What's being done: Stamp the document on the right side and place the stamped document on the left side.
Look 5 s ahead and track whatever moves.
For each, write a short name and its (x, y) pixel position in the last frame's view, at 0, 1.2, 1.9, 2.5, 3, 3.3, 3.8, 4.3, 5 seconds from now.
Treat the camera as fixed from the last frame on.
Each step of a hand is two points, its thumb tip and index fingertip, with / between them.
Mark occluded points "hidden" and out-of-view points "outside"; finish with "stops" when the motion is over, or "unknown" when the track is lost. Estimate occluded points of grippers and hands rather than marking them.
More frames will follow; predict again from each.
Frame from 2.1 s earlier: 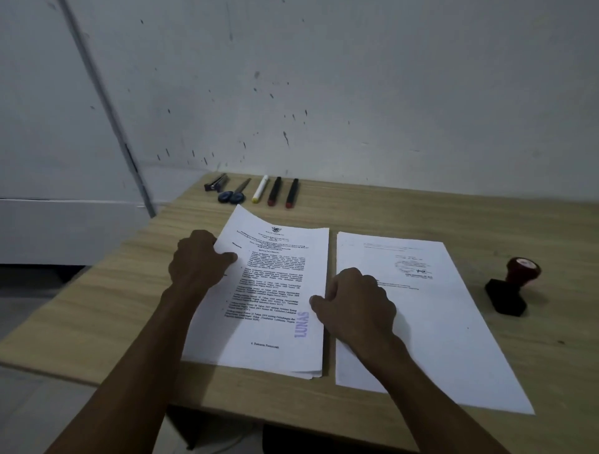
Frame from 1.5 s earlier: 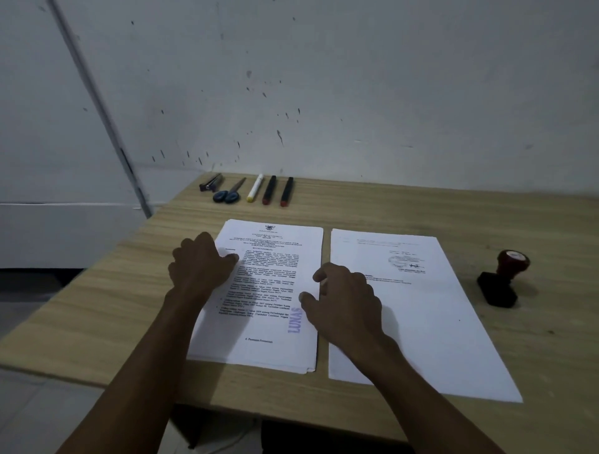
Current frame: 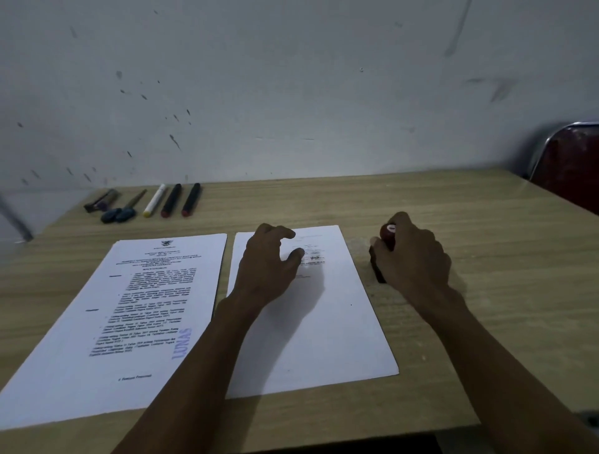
red-handled rubber stamp: (387, 244) (323, 244) (322, 244) (329, 246) (400, 249) (393, 252) stops
left hand: (301, 249)/(294, 233) (292, 262)/(291, 267) (291, 262)/(290, 262) (288, 270)/(286, 278) (291, 269)/(293, 262) (291, 269)/(292, 261) (293, 269)/(293, 263) (290, 270)/(292, 268) (290, 272)/(293, 269)
right hand: (375, 236)/(390, 230) (322, 240)/(334, 228) (323, 241)/(333, 231) (321, 237)/(331, 231) (390, 237)/(402, 229) (380, 242)/(393, 229) (379, 243)/(393, 231) (374, 250)/(409, 226) (343, 294)/(361, 293)

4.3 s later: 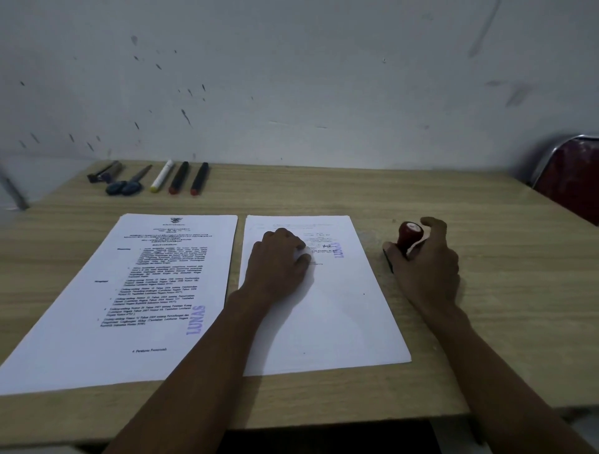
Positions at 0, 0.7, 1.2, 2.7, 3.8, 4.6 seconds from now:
mostly blank sheet with signature: (312, 284) (312, 284) (313, 279) (153, 281) (149, 287) (149, 287)
left hand: (302, 254)/(303, 253) (302, 257)/(303, 255) (306, 244)/(301, 239) (104, 253)/(76, 268) (130, 251)/(101, 233) (325, 249)/(320, 233)
right hand: (387, 241)/(423, 219) (355, 281)/(373, 282) (372, 269)/(375, 267) (208, 267)/(223, 273) (203, 278)/(223, 254) (391, 241)/(437, 217)

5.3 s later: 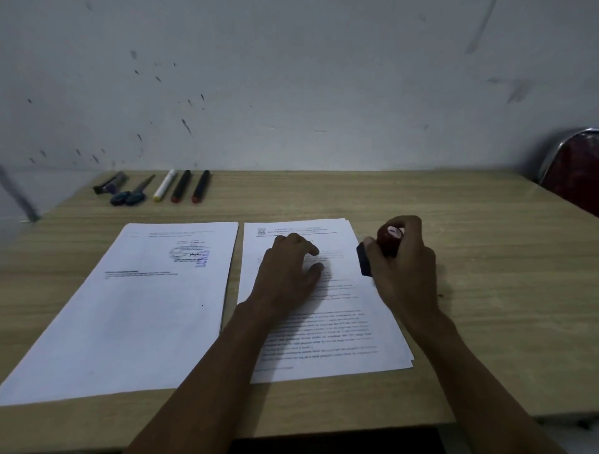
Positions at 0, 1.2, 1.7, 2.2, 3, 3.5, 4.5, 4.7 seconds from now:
red-handled rubber stamp: (382, 247) (356, 282) hidden hidden (417, 253) (405, 250) (401, 244) (402, 245)
right hand: (367, 237)/(385, 229) (353, 261)/(363, 264) (360, 255)/(366, 265) (359, 255)/(364, 263) (398, 234)/(424, 233) (388, 235)/(409, 230) (385, 257)/(405, 230) (383, 259)/(403, 229)

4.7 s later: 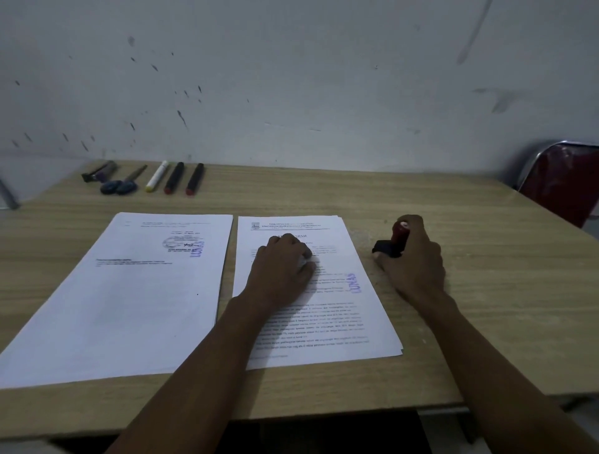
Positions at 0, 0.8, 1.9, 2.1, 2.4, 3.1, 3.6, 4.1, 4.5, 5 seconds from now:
red-handled rubber stamp: (396, 241) (394, 241) (394, 241) (394, 241) (394, 241) (394, 241) (394, 241) (394, 241) (381, 235) (359, 258)
printed sheet with letterhead: (304, 282) (304, 282) (278, 217) (222, 247) (154, 277) (157, 287) (142, 285) stops
left hand: (313, 260)/(309, 254) (315, 266)/(309, 254) (226, 218)/(225, 222) (169, 229)/(166, 228) (98, 249)/(90, 249) (103, 257)/(76, 241) (262, 240)/(258, 227) (326, 242)/(324, 231) (320, 248)/(315, 236) (321, 257)/(315, 248)
right hand: (377, 254)/(397, 226) (372, 275)/(395, 272) (354, 238)/(356, 239) (288, 260)/(292, 273) (206, 283)/(219, 289) (199, 291)/(223, 289) (334, 260)/(345, 260) (378, 241)/(402, 217) (367, 232)/(383, 212) (348, 254)/(356, 225)

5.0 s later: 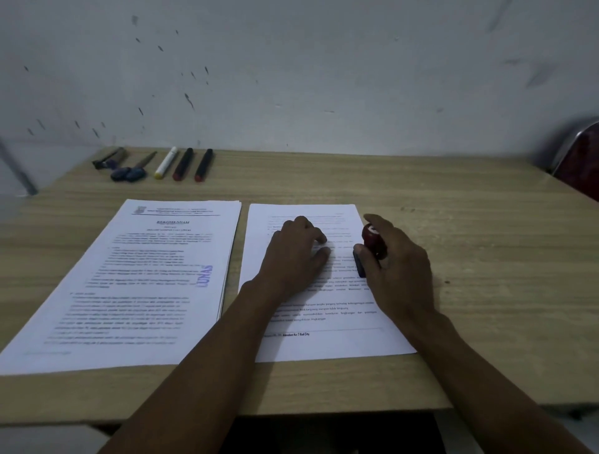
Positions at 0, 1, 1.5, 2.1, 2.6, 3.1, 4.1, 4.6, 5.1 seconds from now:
red-handled rubber stamp: (370, 248) (369, 249) (368, 247) (427, 233) (410, 231) (406, 230) stops
printed text sheet with footer: (317, 273) (317, 273) (317, 273) (317, 273) (317, 273) (317, 273) (312, 275) (322, 254) (272, 228)
left hand: (330, 246)/(324, 237) (328, 247)/(324, 239) (329, 246)/(325, 238) (328, 248)/(324, 241) (327, 247)/(324, 240) (327, 249)/(326, 242) (341, 269)/(326, 238) (302, 227)/(266, 192) (218, 203)/(208, 211)
right hand: (358, 244)/(368, 213) (361, 232)/(364, 220) (355, 239)/(364, 214) (419, 224)/(442, 206) (401, 230)/(418, 205) (400, 236)/(417, 202) (358, 282)/(378, 275) (383, 257)/(385, 261) (353, 243)/(349, 248)

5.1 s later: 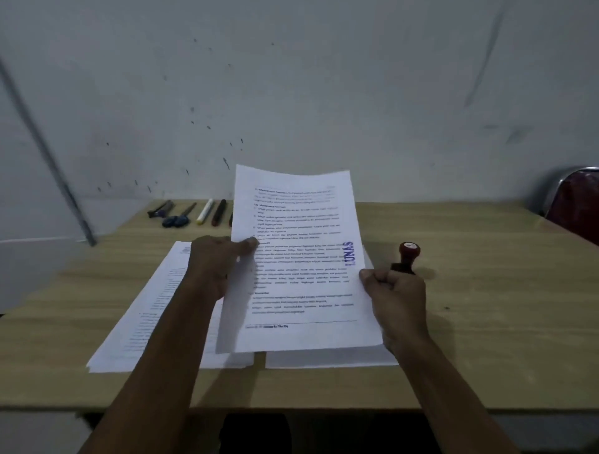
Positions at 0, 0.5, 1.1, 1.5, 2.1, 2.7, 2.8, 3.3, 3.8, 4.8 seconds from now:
red-handled rubber stamp: (406, 261) (406, 261) (406, 261) (406, 261) (406, 261) (406, 261) (402, 259) (380, 287) (376, 292) (376, 296)
printed text sheet with footer: (299, 259) (201, 298) (204, 300) (199, 299) stops
left hand: (256, 242)/(249, 247) (168, 267)/(143, 276) (169, 280)/(142, 265) (211, 261)/(204, 255) (335, 265)/(331, 260) (335, 276)/(334, 271) (335, 276)/(334, 272) (339, 278)/(334, 275) stops
right hand: (362, 272)/(358, 276) (247, 296)/(260, 299) (240, 299)/(257, 297) (265, 294)/(278, 295) (394, 275)/(429, 264) (396, 254)/(406, 230) (395, 255)/(401, 238) (370, 281)/(376, 259) (366, 286)/(374, 265) (374, 276)/(375, 268)

